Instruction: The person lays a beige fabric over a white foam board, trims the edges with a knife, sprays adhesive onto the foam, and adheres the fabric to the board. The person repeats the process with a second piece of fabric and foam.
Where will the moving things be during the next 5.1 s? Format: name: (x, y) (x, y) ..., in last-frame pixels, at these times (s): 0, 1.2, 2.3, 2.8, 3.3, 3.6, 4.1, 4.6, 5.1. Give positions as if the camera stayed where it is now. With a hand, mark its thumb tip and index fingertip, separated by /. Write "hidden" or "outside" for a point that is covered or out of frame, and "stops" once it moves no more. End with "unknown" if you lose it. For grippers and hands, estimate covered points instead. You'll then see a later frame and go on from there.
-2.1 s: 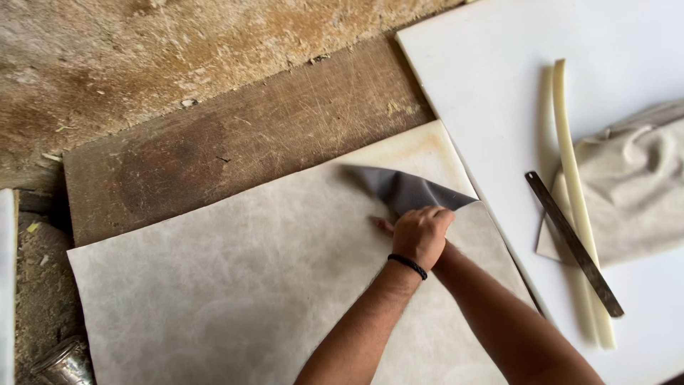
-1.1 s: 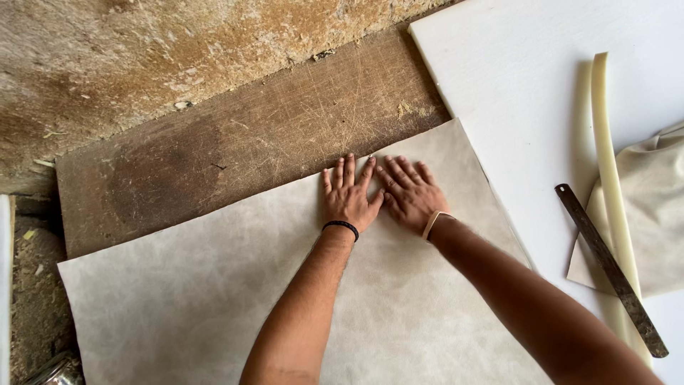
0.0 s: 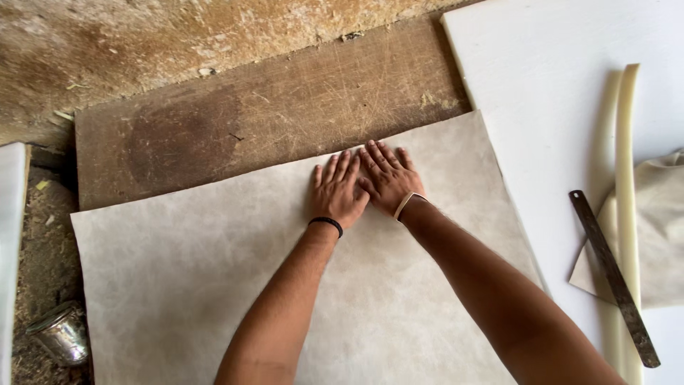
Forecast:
left hand: (363, 191)/(356, 158) (407, 195)/(399, 160) outside outside (362, 285)/(336, 252) (354, 217)/(333, 185) (365, 179)/(353, 152) (361, 177)/(348, 147) (419, 286)/(401, 245)
right hand: (363, 182)/(371, 148) (467, 306)/(518, 280) outside/(551, 380) outside/(456, 360) (368, 294)/(383, 248) (357, 231)/(366, 191) (361, 189)/(363, 151) (444, 150)/(493, 128) (490, 315)/(546, 292)

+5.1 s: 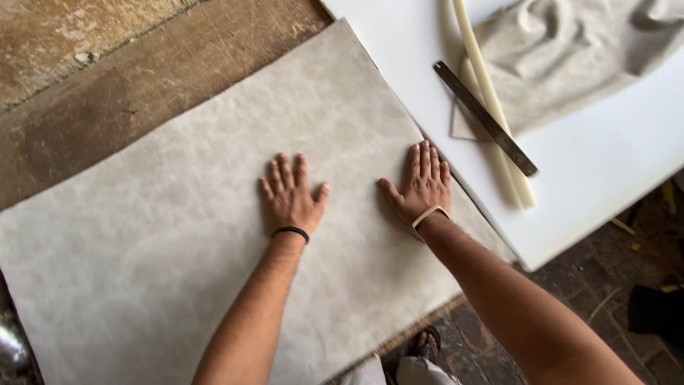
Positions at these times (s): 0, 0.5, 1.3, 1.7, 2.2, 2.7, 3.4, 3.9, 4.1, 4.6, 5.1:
beige fabric-covered foam board: (246, 230) (246, 230) (246, 230) (246, 230) (246, 230) (246, 230) (246, 230) (246, 230) (246, 230) (246, 230) (221, 225)
left hand: (324, 186)/(297, 156) (437, 297)/(415, 257) (263, 238)/(234, 213) (221, 148)/(196, 126) (213, 128)/(194, 108) (214, 130)/(189, 109) (255, 157)/(222, 132) (315, 252)/(287, 224) (332, 304)/(313, 274) (241, 380)/(246, 371) outside/(170, 368)
right hand: (382, 179)/(419, 144) (430, 266)/(461, 225) (285, 225)/(284, 183) (230, 151)/(234, 111) (216, 126)/(225, 87) (292, 60)/(320, 22) (337, 109)/(375, 74) (383, 215)/(416, 176) (397, 256)/(430, 214) (421, 286)/(420, 269) (386, 280)/(370, 281)

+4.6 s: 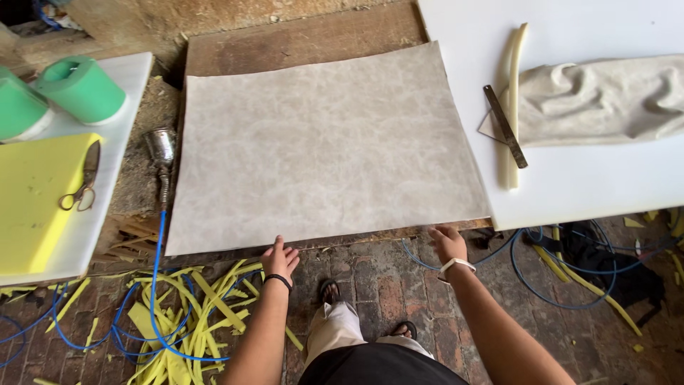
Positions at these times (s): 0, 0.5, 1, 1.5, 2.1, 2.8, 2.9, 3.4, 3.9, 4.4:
beige fabric-covered foam board: (323, 144) (323, 136) (369, 146) outside outside outside outside outside outside hidden
left hand: (283, 237)/(285, 241) (247, 191)/(259, 194) (204, 130)/(218, 113) (536, 226)/(559, 216) outside outside outside outside outside unknown
right hand: (431, 229)/(435, 228) (410, 199)/(398, 208) (514, 205)/(499, 196) outside outside outside outside outside outside unknown

